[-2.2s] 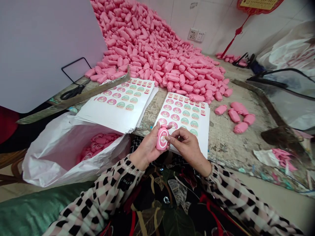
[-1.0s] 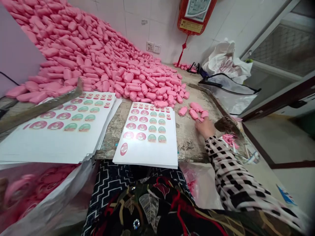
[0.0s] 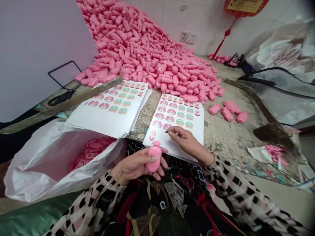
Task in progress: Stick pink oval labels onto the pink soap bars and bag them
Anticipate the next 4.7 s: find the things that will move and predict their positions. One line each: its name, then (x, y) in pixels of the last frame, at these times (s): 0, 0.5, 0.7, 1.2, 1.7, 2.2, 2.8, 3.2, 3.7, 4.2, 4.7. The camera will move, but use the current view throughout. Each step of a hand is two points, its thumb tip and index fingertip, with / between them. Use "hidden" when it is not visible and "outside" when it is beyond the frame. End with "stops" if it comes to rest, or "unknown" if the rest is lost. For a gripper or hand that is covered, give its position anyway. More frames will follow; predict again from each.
pink soap bar: (154, 157) (150, 154) (149, 154) (152, 154) (152, 154) (152, 153) (152, 154) (153, 153) (153, 153) (145, 156) (143, 146)
pink oval label: (152, 136) (152, 136) (152, 136) (152, 136) (152, 136) (152, 136) (152, 136) (152, 136) (152, 134) (154, 127) (147, 142)
small thin metal pick: (168, 132) (159, 133) (158, 133) (159, 133) (158, 133) (159, 134) (158, 136) (156, 135) (156, 133) (159, 127) (153, 141)
left hand: (159, 157)/(165, 156) (155, 156)/(156, 141) (154, 156)/(157, 142) (155, 155)/(157, 142) (155, 155)/(158, 141) (155, 155)/(157, 140) (156, 155)/(158, 140) (157, 154)/(158, 139) (156, 156)/(157, 140) (152, 155)/(150, 139) (142, 129)/(154, 136)
right hand: (169, 135)/(165, 134) (159, 132)/(160, 134) (159, 133)/(160, 134) (159, 134)/(160, 135) (160, 133)/(160, 134) (159, 134)/(160, 135) (159, 135)/(159, 137) (155, 134)/(159, 137) (154, 132)/(159, 133) (157, 127)/(163, 129) (151, 140)/(157, 141)

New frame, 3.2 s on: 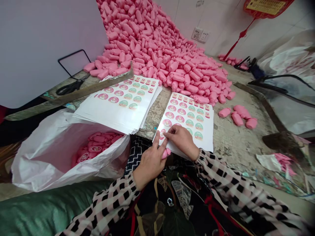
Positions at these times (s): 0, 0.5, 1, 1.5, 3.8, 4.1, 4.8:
pink soap bar: (166, 153) (166, 153) (160, 154) (160, 143) hidden hidden hidden
pink soap bar: (224, 113) (224, 113) (224, 113) (224, 113) (225, 111) (221, 112) (141, 162)
pink oval label: (162, 134) (163, 133) (167, 126) (161, 141) hidden hidden hidden
small thin metal pick: (167, 134) (167, 132) (172, 126) (168, 140) hidden hidden hidden
left hand: (166, 154)/(169, 138) (165, 155)/(168, 139) (163, 153)/(162, 137) (157, 127)/(168, 135) unknown
right hand: (166, 133)/(169, 136) (166, 131)/(170, 132) (170, 126)/(175, 128) (167, 140)/(172, 141) (222, 110)/(229, 109) (214, 116)/(217, 112) (186, 161)/(184, 144)

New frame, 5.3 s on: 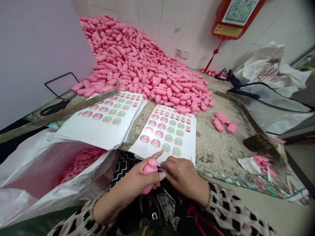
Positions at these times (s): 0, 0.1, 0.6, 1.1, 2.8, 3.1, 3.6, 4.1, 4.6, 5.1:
pink soap bar: (149, 176) (146, 173) (127, 165) (72, 182) (98, 141) (137, 146) (151, 150) (178, 142) (189, 144) (189, 144)
pink soap bar: hidden hidden hidden hidden (181, 108) (187, 117) (176, 125) stops
white sheet of pink and green stickers: (165, 136) (164, 136) (154, 137) (144, 149) hidden hidden hidden hidden hidden hidden
left hand: (164, 173)/(160, 153) (162, 166)/(158, 153) (143, 158)/(144, 144) (100, 190)/(111, 163) (111, 139)/(108, 135) (142, 136)/(145, 135) (153, 136)/(159, 140) (184, 145)/(183, 144) (192, 149)/(192, 138) (192, 150)/(193, 139)
right hand: (166, 170)/(162, 168) (171, 165)/(169, 162) (182, 147)/(182, 142) (163, 154)/(165, 148) (185, 112)/(182, 109) (187, 118)/(188, 111) (176, 123)/(177, 121) (198, 130)/(196, 130) (196, 131)/(195, 132) (196, 131)/(194, 131)

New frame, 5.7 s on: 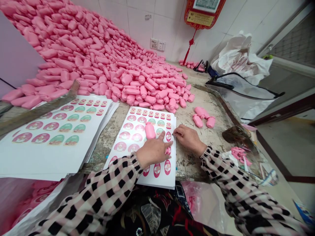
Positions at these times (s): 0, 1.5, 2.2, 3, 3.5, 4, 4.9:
pink soap bar: (167, 151) (169, 150) (155, 149) (155, 149) (155, 150) (156, 151) (156, 154)
pink oval label: (168, 136) (173, 131) (156, 148) (156, 148) (156, 149) (157, 149) (158, 153)
small thin metal pick: (173, 134) (176, 129) (162, 147) (161, 148) (163, 144) (166, 145) (164, 150)
left hand: (171, 157)/(173, 143) (173, 157)/(175, 142) (152, 130)/(166, 137) (153, 129)/(167, 137) (153, 130)/(165, 139) (151, 130)/(163, 141) (157, 133)/(164, 145)
right hand: (175, 134)/(173, 134) (175, 128)/(179, 131) (162, 147)/(165, 150) (161, 148)/(164, 150) (163, 146)/(166, 142) (171, 145)/(167, 147) (163, 150)/(165, 150)

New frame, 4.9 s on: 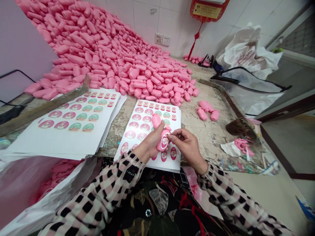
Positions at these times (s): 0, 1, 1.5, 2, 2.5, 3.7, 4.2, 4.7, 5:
small thin metal pick: (171, 136) (172, 141) (172, 140) (170, 143) (181, 135) (174, 141) stops
left hand: (164, 121)/(170, 132) (172, 125)/(173, 137) (172, 124)/(174, 137) (173, 126)/(172, 134) (178, 141)/(172, 138) unknown
right hand: (170, 136)/(171, 136) (175, 142)/(174, 144) (175, 141)/(174, 143) (175, 146)/(174, 147) (186, 136)/(184, 136) (171, 142)/(172, 142) stops

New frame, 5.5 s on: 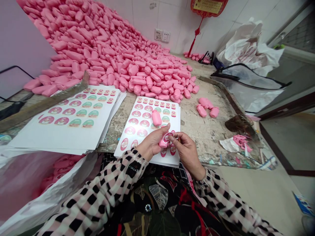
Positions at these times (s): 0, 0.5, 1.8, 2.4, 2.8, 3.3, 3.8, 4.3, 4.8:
pink oval label: (168, 137) (168, 137) (168, 138) (166, 139) (166, 139) (166, 140) (167, 143) (167, 144) (166, 141)
right hand: (171, 138)/(171, 138) (173, 139)/(172, 138) (170, 138)/(172, 141) (169, 138)/(170, 140) (168, 139)/(170, 141) (168, 139)/(170, 143) (169, 140)/(169, 145) (169, 139)/(173, 146) (163, 148)/(174, 143)

